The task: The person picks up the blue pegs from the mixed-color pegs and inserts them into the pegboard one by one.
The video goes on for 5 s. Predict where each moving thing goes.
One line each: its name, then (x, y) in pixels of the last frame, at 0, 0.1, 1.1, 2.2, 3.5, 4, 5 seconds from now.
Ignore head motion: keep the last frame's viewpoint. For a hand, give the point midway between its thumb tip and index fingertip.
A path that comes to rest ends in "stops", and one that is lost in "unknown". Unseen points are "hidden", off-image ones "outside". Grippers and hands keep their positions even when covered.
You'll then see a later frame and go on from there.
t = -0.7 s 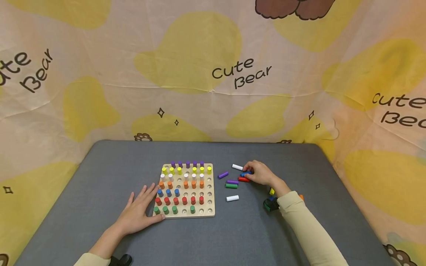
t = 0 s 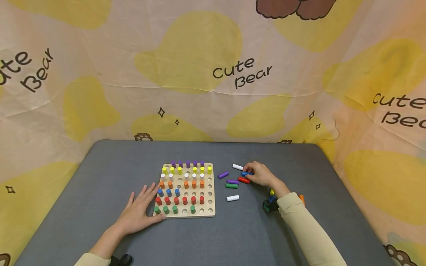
blue peg: (246, 174) (246, 174) (234, 169) (207, 178) (187, 189) (186, 191) (185, 192)
right hand: (243, 175) (243, 175) (230, 171) (202, 179) (183, 189) stops

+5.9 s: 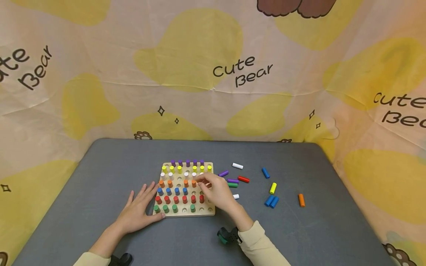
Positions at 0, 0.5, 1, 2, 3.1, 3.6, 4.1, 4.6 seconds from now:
blue peg: (275, 202) (275, 202) (275, 202) (275, 202) (274, 201) (274, 201) (275, 197) (266, 184)
right hand: (195, 182) (212, 182) (234, 183) (276, 192) (272, 201) (272, 202) (272, 196) (262, 185)

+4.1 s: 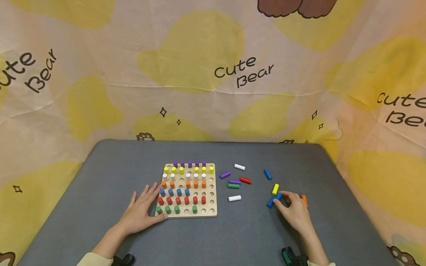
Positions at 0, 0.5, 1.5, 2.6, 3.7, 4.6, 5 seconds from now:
blue peg: (278, 198) (268, 186) (248, 177) (236, 177) (215, 184) (200, 189) (198, 190)
right hand: (275, 197) (264, 186) (244, 178) (232, 177) (212, 183) (196, 190) (195, 191)

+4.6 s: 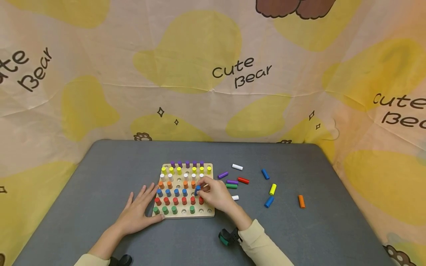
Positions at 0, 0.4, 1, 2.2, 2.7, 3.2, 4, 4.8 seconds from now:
right hand: (194, 190) (192, 191) (191, 191) (191, 190) (201, 187) (222, 184) (261, 182) (270, 197)

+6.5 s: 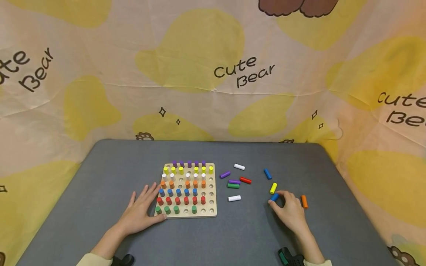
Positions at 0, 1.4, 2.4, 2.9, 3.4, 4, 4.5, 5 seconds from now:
blue peg: (274, 198) (265, 189) (242, 185) (231, 182) (220, 183) (210, 187) (205, 190) (204, 191)
right hand: (271, 198) (260, 188) (238, 183) (227, 180) (215, 183) (206, 187) (201, 190) (200, 191)

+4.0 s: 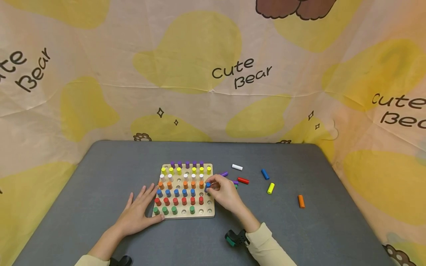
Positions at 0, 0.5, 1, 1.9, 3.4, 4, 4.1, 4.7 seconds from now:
blue peg: (208, 187) (203, 190) stops
right hand: (204, 187) (199, 190) (198, 191) (198, 193) (243, 166) (258, 164) (260, 165) (263, 170)

